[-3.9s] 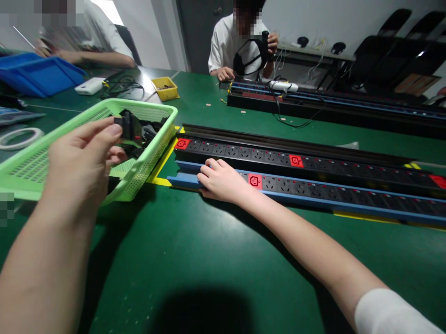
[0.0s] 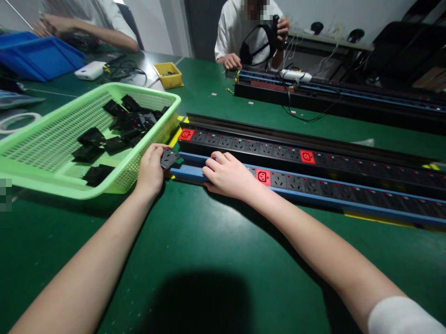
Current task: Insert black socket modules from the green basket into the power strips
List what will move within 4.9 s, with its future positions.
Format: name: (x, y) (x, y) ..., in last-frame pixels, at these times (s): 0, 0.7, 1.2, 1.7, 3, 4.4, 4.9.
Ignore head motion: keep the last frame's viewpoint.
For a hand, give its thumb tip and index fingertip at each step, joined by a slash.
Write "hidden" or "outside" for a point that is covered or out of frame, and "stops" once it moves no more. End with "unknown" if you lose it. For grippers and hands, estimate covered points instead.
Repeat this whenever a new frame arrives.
black socket module: (169, 159) (172, 158) (171, 158) (170, 158) (173, 159) (184, 163) (197, 166)
left hand: (161, 148)/(170, 151) (162, 148)/(174, 150) (159, 148)/(173, 150) (162, 149)/(171, 148) (164, 151)/(175, 150) (184, 159)/(177, 169) (192, 167)/(193, 157)
right hand: (206, 181)/(209, 175) (206, 181)/(209, 174) (206, 181)/(209, 174) (206, 182)/(209, 175) (207, 180)/(202, 170) (207, 182)/(206, 156) (207, 181)/(204, 152)

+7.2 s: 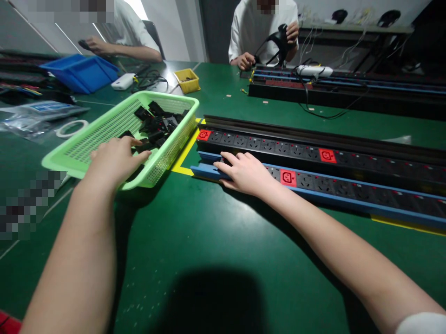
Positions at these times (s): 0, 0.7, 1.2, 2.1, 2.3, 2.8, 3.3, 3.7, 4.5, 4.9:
black socket module: hidden hidden (142, 152) (129, 108) (169, 132) (193, 151) (184, 157) (189, 156) stops
left hand: (153, 152)/(142, 145) (158, 169)/(155, 164) (157, 168)/(150, 153) (140, 115)/(119, 101) (162, 127)/(161, 127) (205, 159)/(190, 138) (194, 153)/(187, 152) (198, 157)/(193, 151) (190, 150)/(188, 142) unknown

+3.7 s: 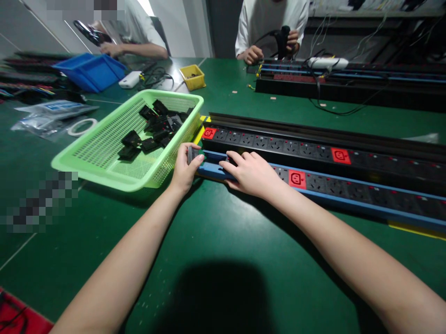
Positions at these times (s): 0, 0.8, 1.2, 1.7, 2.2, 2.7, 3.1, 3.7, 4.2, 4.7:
black socket module: (194, 155) (192, 152) (194, 154) (196, 157) (197, 157) (197, 156) (206, 161) (217, 163) (221, 162) (224, 163)
left hand: (203, 156)/(197, 150) (195, 149)/(193, 140) unknown
right hand: (227, 179)/(223, 165) (227, 179)/(223, 165) (228, 179)/(224, 165) (228, 179)/(223, 164) (228, 179)/(222, 164) (229, 179)/(226, 148) stops

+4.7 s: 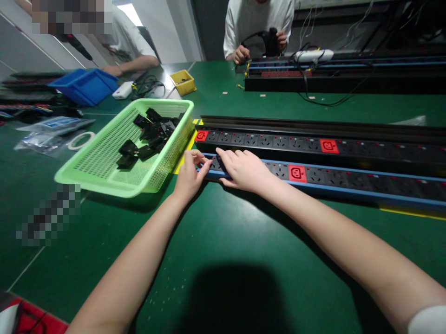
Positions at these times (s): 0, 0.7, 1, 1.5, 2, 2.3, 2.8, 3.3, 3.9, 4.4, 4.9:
black socket module: hidden hidden hidden (157, 141) (131, 117) (195, 168) (192, 159) (189, 161) (190, 159) (192, 158) (203, 162)
left hand: (211, 163)/(202, 157) (161, 138)/(142, 132) (166, 148)/(145, 144) (166, 148)/(148, 140) (134, 121)/(110, 113) (199, 174)/(182, 165) (195, 160)/(189, 146) (181, 153)/(188, 151) (183, 152)/(189, 148) (182, 151)/(192, 152) (200, 158)/(202, 151)
right hand: (221, 177)/(218, 149) (221, 178)/(211, 163) (221, 178)/(213, 164) (221, 178)/(215, 165) (221, 178)/(216, 165) (221, 178)/(216, 165) (222, 178)/(216, 165) (222, 178)/(216, 164) (221, 178)/(215, 164) (222, 179)/(216, 164) (222, 178)/(215, 154)

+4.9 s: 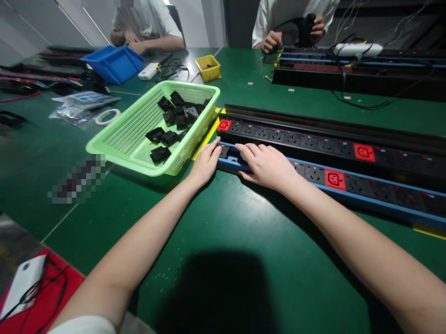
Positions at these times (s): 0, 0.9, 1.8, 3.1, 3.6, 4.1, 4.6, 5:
black socket module: (223, 152) (233, 155) (238, 154) hidden hidden hidden hidden hidden
black socket module: hidden hidden hidden hidden hidden (207, 140) (210, 154) (207, 143)
left hand: (221, 148)/(222, 141) (227, 153)/(230, 148) (228, 158)/(233, 149) unknown
right hand: (241, 171)/(237, 146) (241, 171)/(240, 140) (241, 171)/(240, 142) (241, 168)/(228, 157) (246, 164)/(231, 157) stops

